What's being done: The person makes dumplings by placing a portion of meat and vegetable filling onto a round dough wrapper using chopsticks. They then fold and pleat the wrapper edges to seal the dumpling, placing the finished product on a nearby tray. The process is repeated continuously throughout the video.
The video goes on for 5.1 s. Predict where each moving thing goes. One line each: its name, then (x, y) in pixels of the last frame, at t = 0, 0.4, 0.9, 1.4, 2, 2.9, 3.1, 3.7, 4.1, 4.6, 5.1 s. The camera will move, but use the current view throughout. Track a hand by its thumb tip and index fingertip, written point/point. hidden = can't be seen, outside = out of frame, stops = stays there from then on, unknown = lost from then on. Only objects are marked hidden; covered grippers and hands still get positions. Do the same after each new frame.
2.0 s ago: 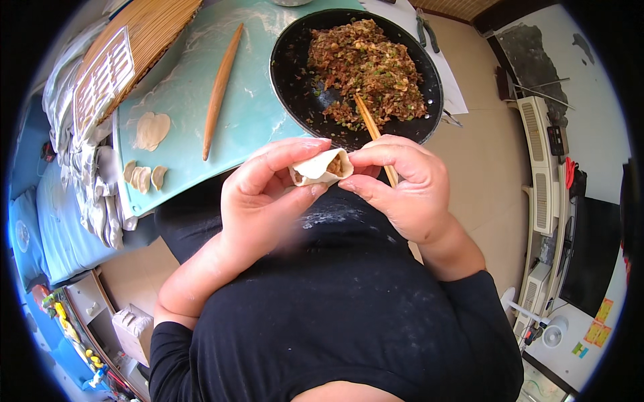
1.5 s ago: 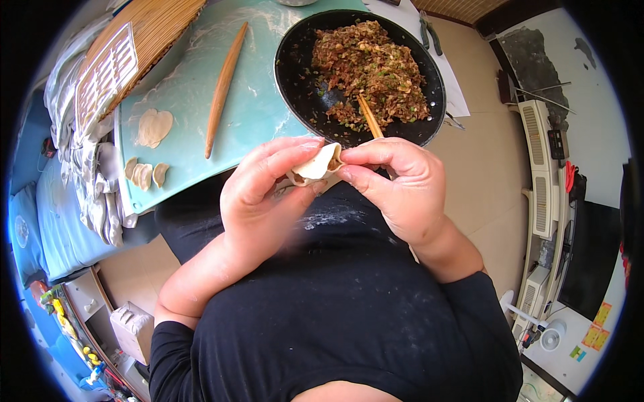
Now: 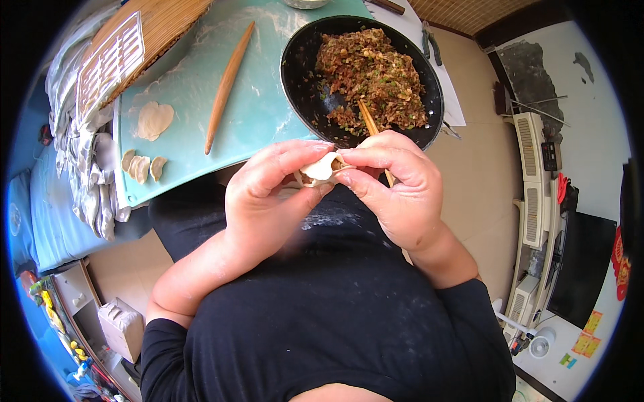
pleated dumpling: (321, 170) (320, 173) (322, 182) (325, 189) (330, 174) (341, 168) (342, 166) (342, 170) (347, 169) (341, 167) (339, 173)
left hand: (330, 184)/(326, 149) (324, 187)/(324, 152) (329, 204)/(332, 160) (338, 209)/(337, 171) (328, 201)/(331, 148) (311, 162)/(311, 166) (322, 175)/(315, 164) (321, 180)/(318, 170) (315, 182)/(311, 141) (320, 176)/(318, 156) (315, 178)/(317, 164)
right hand: (342, 177)/(342, 157) (343, 172)/(347, 159) (341, 182)/(338, 163) (343, 186)/(344, 170) (350, 188)/(340, 143) (339, 185)/(345, 150) (338, 183)/(345, 148) (332, 189)/(340, 149) (344, 190)/(355, 151) (332, 183)/(340, 149) (330, 197)/(337, 153)

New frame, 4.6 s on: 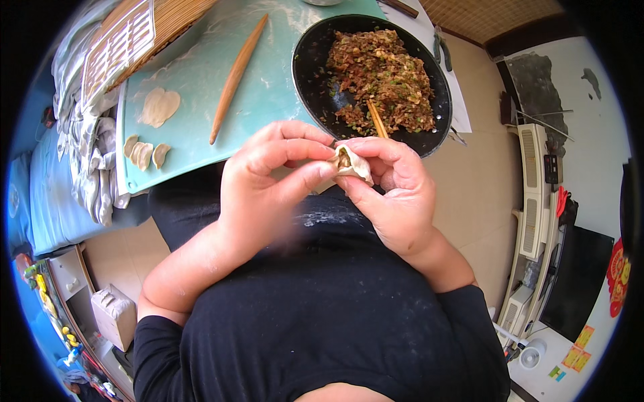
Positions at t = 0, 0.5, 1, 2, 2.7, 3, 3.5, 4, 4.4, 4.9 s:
pleated dumpling: (351, 165) (349, 171) (345, 170) (352, 175) (345, 177) (341, 182) (345, 179) (328, 176) (327, 185) (314, 184)
left hand: (330, 173)/(329, 152) (324, 174)/(328, 160) (333, 177)/(331, 144) (326, 180)/(334, 163) (328, 182)/(335, 162) (322, 177)/(328, 162) (341, 207)/(333, 151) (328, 191)/(331, 145) (324, 192)/(332, 151) (307, 174)/(326, 144)
right hand: (341, 181)/(352, 147) (337, 194)/(348, 151) (344, 193)/(355, 156) (349, 188)/(352, 166) (348, 188)/(349, 158) (350, 186)/(346, 156) (347, 194)/(345, 161) (348, 187)/(365, 174) (337, 189)/(352, 188) (328, 179)/(349, 187)

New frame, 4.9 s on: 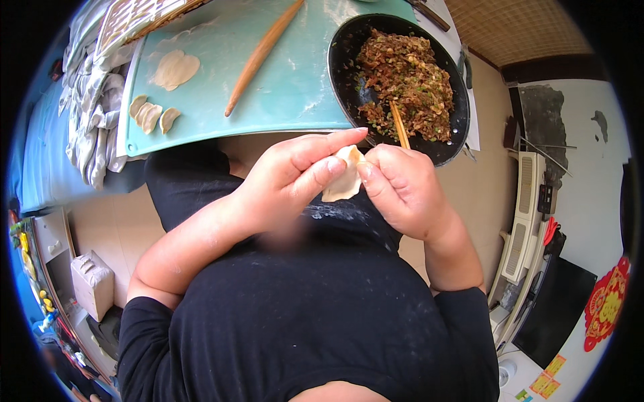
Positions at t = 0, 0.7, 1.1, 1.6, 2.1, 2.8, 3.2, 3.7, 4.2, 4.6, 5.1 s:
pleated dumpling: (344, 174) (334, 180) (333, 161) (334, 150) (324, 150) (203, 107) stops
round dough wrapper / dumpling: (175, 69) (175, 69) (175, 69) (175, 69) (175, 69) (175, 69) (182, 68) (175, 67) (262, 85) (303, 115) (308, 128)
pair of wooden chopsticks: (404, 142) (404, 142) (404, 142) (404, 142) (404, 142) (404, 142) (405, 158) (463, 130) (457, 134) (475, 148) (479, 154)
left hand: (341, 163)/(360, 136) (336, 161)/(359, 147) (326, 147)/(347, 140) (332, 158)/(339, 126) (326, 165)/(331, 132) (200, 77)/(193, 72) (181, 67)/(174, 67) (174, 69)/(173, 66) (240, 76)/(267, 64) (286, 101)/(307, 95) (289, 108)/(315, 108)
right hand: (360, 171)/(377, 183) (345, 156)/(361, 166) (348, 152)/(362, 168) (351, 153)/(364, 158) (364, 158)/(380, 163) (432, 165)/(430, 152) (398, 177)/(408, 152) (444, 124)/(443, 119) (434, 135)/(429, 127) (472, 153)/(460, 146) (468, 152)/(456, 148)

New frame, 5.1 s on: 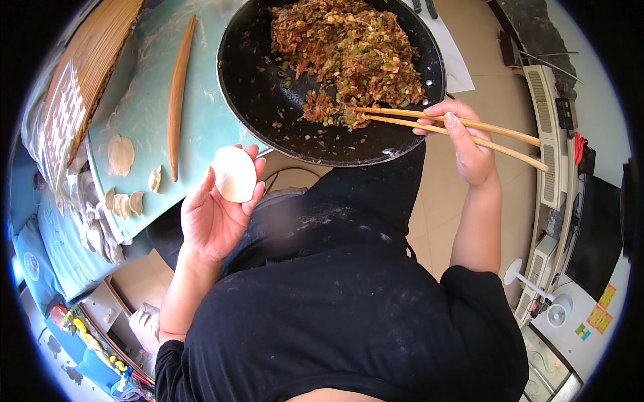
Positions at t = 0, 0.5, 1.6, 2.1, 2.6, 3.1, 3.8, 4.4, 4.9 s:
round dough wrapper / dumpling: (234, 174) (225, 168) (276, 121) (268, 131) (275, 154) (276, 160) (261, 169) (268, 187) (269, 229)
pair of wooden chopsticks: (453, 130) (424, 130) (439, 163) (419, 140) (410, 136) (406, 137) (393, 151) (312, 187) (312, 187)
portion of meat and vegetable filling: (354, 120) (315, 143) (270, 122) (271, 127) (278, 145) (277, 152) (261, 164) (272, 176) (280, 217)
left hand: (204, 167)/(236, 145) (199, 165)/(228, 139) (237, 108)/(283, 87) (225, 111)/(283, 90) (227, 126)/(292, 112) (230, 134)/(291, 120) (235, 146)/(272, 135) (239, 155)/(280, 145) (262, 201)/(297, 182)
right hand: (448, 114)/(430, 113) (445, 112)/(422, 115) (519, 180)/(485, 161) (497, 140)/(465, 129) (484, 107)/(455, 113) (485, 105)/(453, 112) (388, 133)/(386, 126) (333, 216)/(307, 208) (310, 242)/(295, 242)

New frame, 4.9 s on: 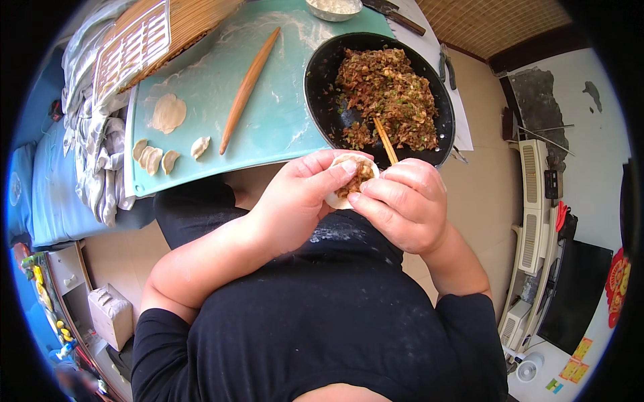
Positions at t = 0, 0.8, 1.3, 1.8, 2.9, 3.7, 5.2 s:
round dough wrapper / dumpling: (351, 180) (346, 197) (340, 204) (340, 195) (344, 195) (340, 193) (336, 194)
portion of meat and vegetable filling: (353, 179) (340, 199) (336, 205) (331, 197) hidden (354, 193) (348, 190)
left hand: (348, 162)/(369, 160) (355, 215)/(367, 172) (350, 217)/(367, 144) (344, 208)/(350, 173) (344, 219)/(353, 170) (340, 220)/(351, 171) (346, 215)/(342, 168)
right hand: (367, 205)/(363, 196) (364, 204)/(371, 192) (365, 205)/(367, 192) (366, 207)/(367, 191) (375, 208)/(373, 191) (369, 199)/(373, 186) (354, 206)/(359, 177)

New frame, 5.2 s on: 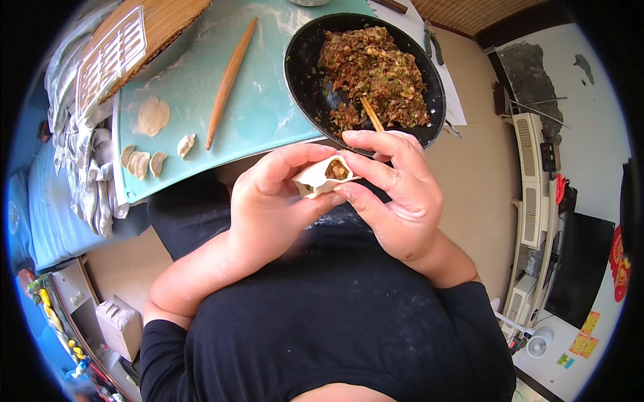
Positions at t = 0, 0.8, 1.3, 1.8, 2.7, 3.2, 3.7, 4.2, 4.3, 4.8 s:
round dough wrapper / dumpling: (324, 176) (323, 178) (323, 187) (325, 186) (330, 181) (335, 177) (327, 183) (345, 169) (351, 161) (350, 165)
portion of meat and vegetable filling: (336, 171) (314, 186) (319, 191) (321, 189) (330, 180) (327, 178) (324, 183) (336, 165) (340, 156) (334, 158)
left hand: (337, 198)/(328, 148) (342, 195)/(334, 156) (347, 201)/(337, 162) (348, 201)/(339, 164) (339, 200)/(338, 159) (342, 197)/(339, 160) (338, 197)/(336, 161) (331, 191)/(331, 150) (329, 185)/(325, 147) (318, 172)/(318, 159)
right hand: (345, 187)/(346, 155) (348, 185)/(352, 154) (344, 186)/(335, 162) (344, 186)/(334, 163) (349, 184)/(345, 163) (345, 186)/(351, 157) (344, 184)/(342, 174) (358, 191)/(345, 143) (359, 185)/(353, 142) (351, 184)/(354, 149)

